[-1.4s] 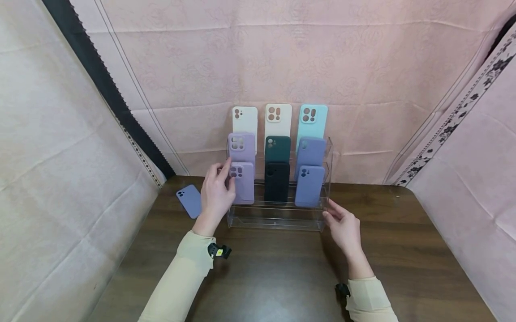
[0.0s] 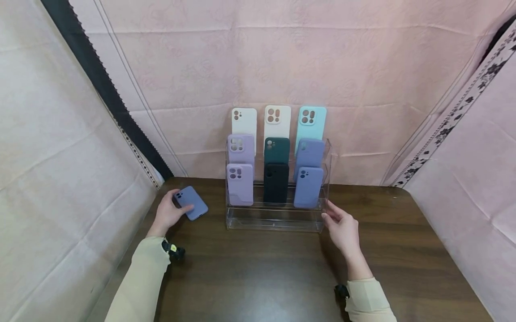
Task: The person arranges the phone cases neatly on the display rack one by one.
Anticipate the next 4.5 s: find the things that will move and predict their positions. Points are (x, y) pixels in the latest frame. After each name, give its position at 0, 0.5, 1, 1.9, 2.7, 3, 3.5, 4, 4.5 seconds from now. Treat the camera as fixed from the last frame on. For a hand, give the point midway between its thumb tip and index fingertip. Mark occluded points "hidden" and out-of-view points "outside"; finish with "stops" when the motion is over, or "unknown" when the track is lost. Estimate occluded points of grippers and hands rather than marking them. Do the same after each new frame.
blue-gray phone case: (192, 202) (192, 203) (192, 203) (185, 208) (189, 203) (207, 203) (271, 212) (291, 207) (302, 212)
left hand: (183, 197) (183, 200) (184, 199) (171, 202) (174, 197) (192, 198) (259, 204) (281, 199) (293, 200)

